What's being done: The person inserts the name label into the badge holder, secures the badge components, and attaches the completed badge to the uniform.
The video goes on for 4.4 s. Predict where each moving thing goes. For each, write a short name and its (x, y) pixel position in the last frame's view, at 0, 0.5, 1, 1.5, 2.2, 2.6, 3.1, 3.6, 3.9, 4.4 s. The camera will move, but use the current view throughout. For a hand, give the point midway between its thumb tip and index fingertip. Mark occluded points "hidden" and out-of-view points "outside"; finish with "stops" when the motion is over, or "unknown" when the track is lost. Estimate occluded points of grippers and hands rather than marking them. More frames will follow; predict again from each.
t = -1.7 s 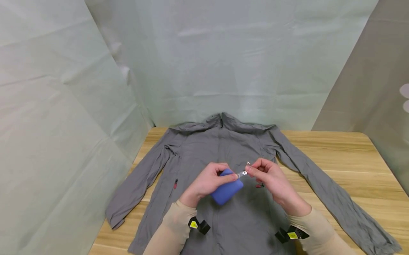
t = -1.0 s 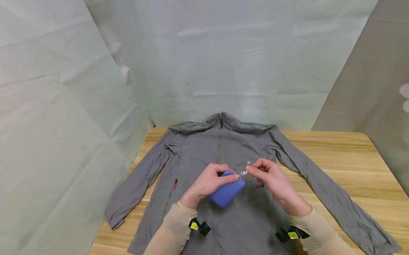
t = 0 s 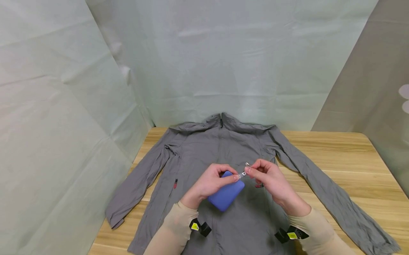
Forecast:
left hand: (232, 178) (233, 178) (233, 178) (234, 178) (234, 178) (232, 175) (232, 178) (230, 175) (230, 180) (234, 191)

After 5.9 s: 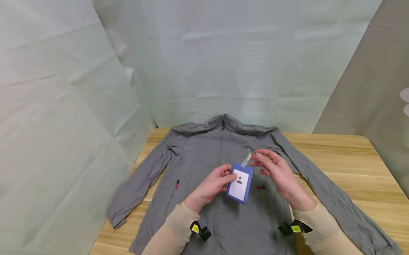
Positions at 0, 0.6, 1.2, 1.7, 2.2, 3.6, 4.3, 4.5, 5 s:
blue badge holder with metal clip: (240, 183) (239, 175) (241, 179) (242, 181) (243, 180) (246, 186) (246, 184) (249, 186) (248, 187)
left hand: (231, 176) (230, 170) (232, 173) (233, 175) (233, 175) (238, 161) (237, 162) stops
right hand: (249, 154) (251, 154) (251, 155) (252, 156) (251, 157) (244, 160) stops

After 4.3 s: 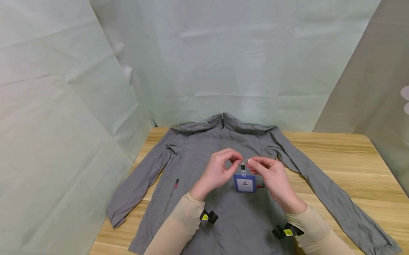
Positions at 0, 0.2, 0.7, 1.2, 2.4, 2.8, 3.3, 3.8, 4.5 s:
left hand: (236, 161) (236, 162) (236, 164) (234, 165) (232, 163) (233, 161) (233, 155) (232, 157) (228, 153)
right hand: (242, 161) (243, 162) (242, 161) (241, 163) (239, 163) (240, 162) (242, 157) (240, 159) (247, 153)

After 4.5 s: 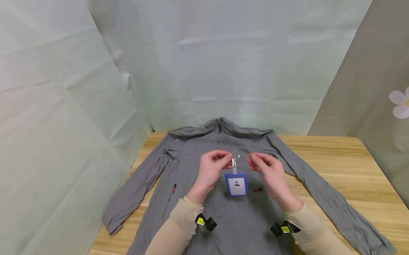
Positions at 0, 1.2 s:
blue badge holder with metal clip: (236, 185) (242, 174)
left hand: (225, 156) (234, 145)
right hand: (244, 156) (244, 145)

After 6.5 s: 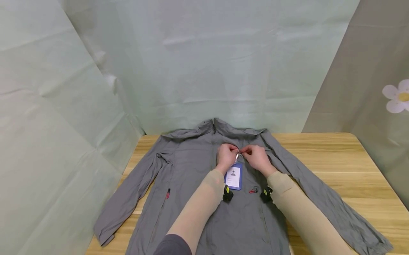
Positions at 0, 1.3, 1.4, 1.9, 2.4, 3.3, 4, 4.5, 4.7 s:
blue badge holder with metal clip: (233, 176) (233, 177) (233, 177) (234, 177) (235, 176) (237, 177) (244, 177) stops

